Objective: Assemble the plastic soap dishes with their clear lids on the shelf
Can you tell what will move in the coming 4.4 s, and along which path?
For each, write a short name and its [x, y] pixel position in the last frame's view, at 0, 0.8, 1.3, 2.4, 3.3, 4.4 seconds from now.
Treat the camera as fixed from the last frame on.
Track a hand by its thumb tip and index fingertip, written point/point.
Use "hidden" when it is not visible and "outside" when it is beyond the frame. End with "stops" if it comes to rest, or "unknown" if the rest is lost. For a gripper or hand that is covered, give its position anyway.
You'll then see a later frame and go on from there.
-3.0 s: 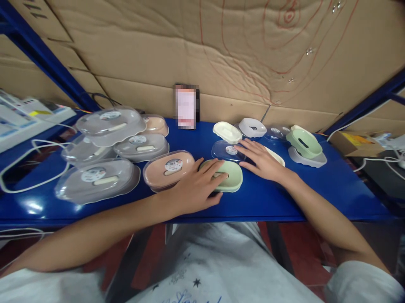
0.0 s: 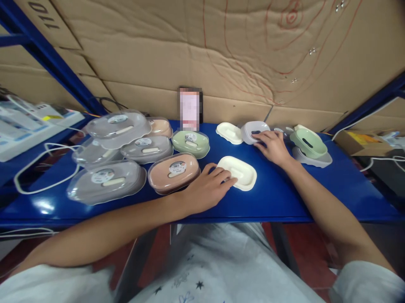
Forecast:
cream soap dish base: [238, 173] [237, 185] [237, 185] hidden hidden hidden
gray soap dish body: [255, 132] [231, 171] [238, 171] [175, 139] stops
clear lid with sticker: hidden [255, 132] [244, 154] [174, 133] stops
green soap dish body: [308, 141] [308, 141] [308, 141] [308, 141] [294, 134] [232, 161]
left hand: [224, 187]/[235, 182] [226, 184]/[231, 176] [225, 179]/[234, 162] [234, 206]/[232, 202] [231, 194]/[241, 184] [231, 186]/[238, 172]
right hand: [255, 143]/[252, 136] [253, 143]/[247, 129] [246, 165]/[239, 147] [181, 154]/[168, 125] [294, 134]/[295, 133] [243, 166]/[235, 160]

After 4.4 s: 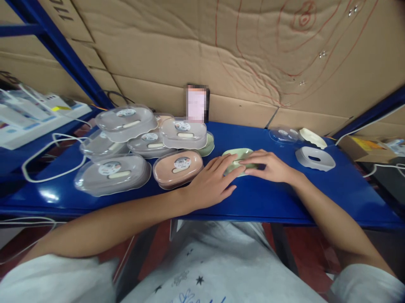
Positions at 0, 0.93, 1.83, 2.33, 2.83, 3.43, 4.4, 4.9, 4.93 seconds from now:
green soap dish body: [238, 160] [242, 176] [239, 166] [239, 165] [238, 166] [237, 169] [234, 143] stops
clear lid with sticker: [281, 135] [267, 147] [237, 161] [237, 160] [238, 159] [237, 161] [235, 137] stops
clear lid with sticker: [292, 134] [292, 134] [292, 134] [292, 134] [292, 134] [292, 134] [278, 135] [268, 152] [268, 152]
left hand: [234, 185]/[242, 171] [234, 195]/[235, 188] [232, 178]/[234, 164] [234, 178]/[230, 166] [233, 180]/[236, 168] [234, 180]/[232, 169] [231, 187]/[239, 182] stops
right hand: [247, 166]/[239, 159] [265, 157]/[266, 139] [242, 181]/[234, 154] [246, 176]/[236, 158] [248, 181]/[239, 165] [247, 180]/[238, 164] [267, 141]/[270, 129] unknown

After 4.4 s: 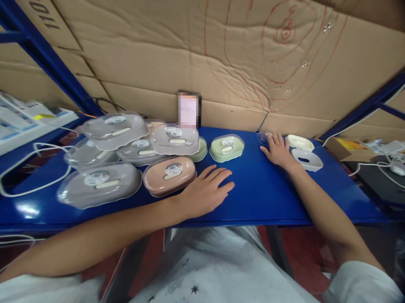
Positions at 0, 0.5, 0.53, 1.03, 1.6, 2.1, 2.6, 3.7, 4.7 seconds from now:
gray soap dish body: [307, 160] [299, 159] [299, 159] [217, 177] [225, 176] [236, 171] [237, 177] [237, 175] [234, 177]
cream soap dish base: [300, 142] [300, 142] [300, 142] [300, 142] [290, 166] [255, 193] [260, 171] stops
clear lid with sticker: [268, 139] [259, 156] [259, 156] [259, 156] [259, 156] [259, 156] [259, 156] hidden [235, 168]
left hand: [225, 192]/[232, 187] [227, 194]/[235, 188] [227, 194]/[235, 188] [231, 206]/[240, 198] [218, 195]/[233, 185] [231, 187]/[231, 181] [230, 196]/[225, 192] [225, 187]/[223, 186] [224, 185]/[230, 173]

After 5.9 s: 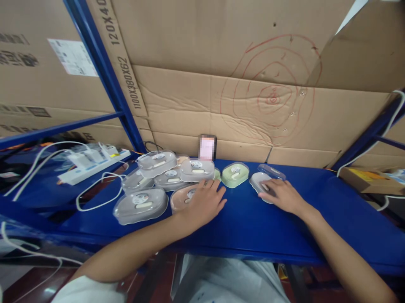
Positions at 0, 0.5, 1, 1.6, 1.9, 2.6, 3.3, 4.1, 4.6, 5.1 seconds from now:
cream soap dish base: hidden hidden hidden hidden hidden [242, 210] [242, 210] [242, 210] [239, 227] [264, 226]
gray soap dish body: [197, 172] [203, 172] [220, 186] [242, 206] [240, 206] [239, 204] [233, 182] [258, 181] stops
clear lid with sticker: [197, 166] [202, 166] [217, 177] [243, 197] [237, 186] [229, 181] stops
green soap dish body: [235, 175] [235, 175] [237, 174] [242, 172] [244, 174] [243, 164] stops
clear lid with sticker: [235, 170] [235, 170] [238, 169] [260, 167] stops
gray soap dish body: [262, 183] [262, 178] [275, 185] [294, 193] stops
pink soap dish body: [184, 199] [184, 199] [184, 199] [184, 199] [184, 199] [184, 199] [184, 199] [210, 204] [210, 205] [217, 203]
clear lid with sticker: [189, 194] [189, 194] [189, 194] [189, 194] [189, 194] [189, 194] [189, 194] [213, 192] [216, 193] hidden
left hand: [225, 200]/[222, 193] [218, 185]/[221, 176] unknown
right hand: [262, 190]/[260, 183] [268, 186]/[258, 178] [242, 175]/[237, 166] [244, 183]/[239, 172] [245, 178]/[241, 175] [261, 211]/[263, 203] [244, 195]/[238, 183] [236, 203]/[230, 196] [228, 235]/[225, 220] [233, 206]/[227, 196]

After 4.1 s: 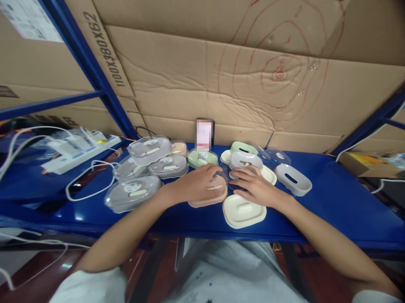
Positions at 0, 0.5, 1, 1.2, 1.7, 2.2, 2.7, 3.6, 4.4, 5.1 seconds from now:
green soap dish body: [202, 160] [202, 160] [202, 160] [202, 160] [210, 158] [212, 163] [214, 165] [219, 169] [202, 163] [202, 163]
cream soap dish base: [244, 211] [240, 216] [270, 210] stops
pink soap dish body: [208, 191] [209, 192] [216, 190] [223, 187] [225, 184] [221, 188] [232, 165] [277, 154] stops
gray soap dish body: [149, 151] [149, 151] [149, 151] [149, 151] [149, 151] [149, 151] [149, 151] [149, 151] [155, 147] [238, 163]
left hand: [221, 190]/[224, 174] [221, 186]/[217, 183] [211, 199]/[229, 197] [220, 195]/[237, 194] [210, 159]/[215, 152] [211, 166]/[210, 158] [210, 168]/[210, 166] [214, 167]/[215, 163] [159, 157]/[152, 137] [232, 177]/[236, 149]
right hand: [235, 190]/[229, 183] [228, 220]/[224, 206] [232, 193]/[226, 182] [233, 191]/[226, 179] [230, 199]/[228, 190] [230, 198]/[220, 192] [241, 176]/[232, 167] [230, 196]/[223, 193] [235, 186]/[229, 186] [244, 170]/[242, 155]

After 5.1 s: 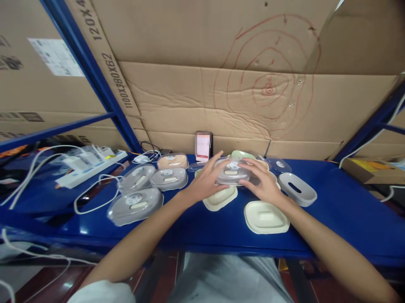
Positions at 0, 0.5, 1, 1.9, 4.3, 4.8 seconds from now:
gray soap dish body: [232, 173] [232, 173] [229, 166] [234, 168] [248, 151] [248, 151]
gray soap dish with clear lid: [169, 178] [169, 178] [169, 178] [169, 178] [182, 174] [182, 179]
left hand: [229, 187]/[231, 160] [232, 187]/[226, 157] [232, 181]/[224, 152] [228, 177]/[234, 167] [179, 192]/[185, 169] [170, 200]/[186, 175]
right hand: [239, 181]/[237, 166] [251, 170]/[247, 163] [237, 179]/[232, 168] [246, 164]/[247, 170] unknown

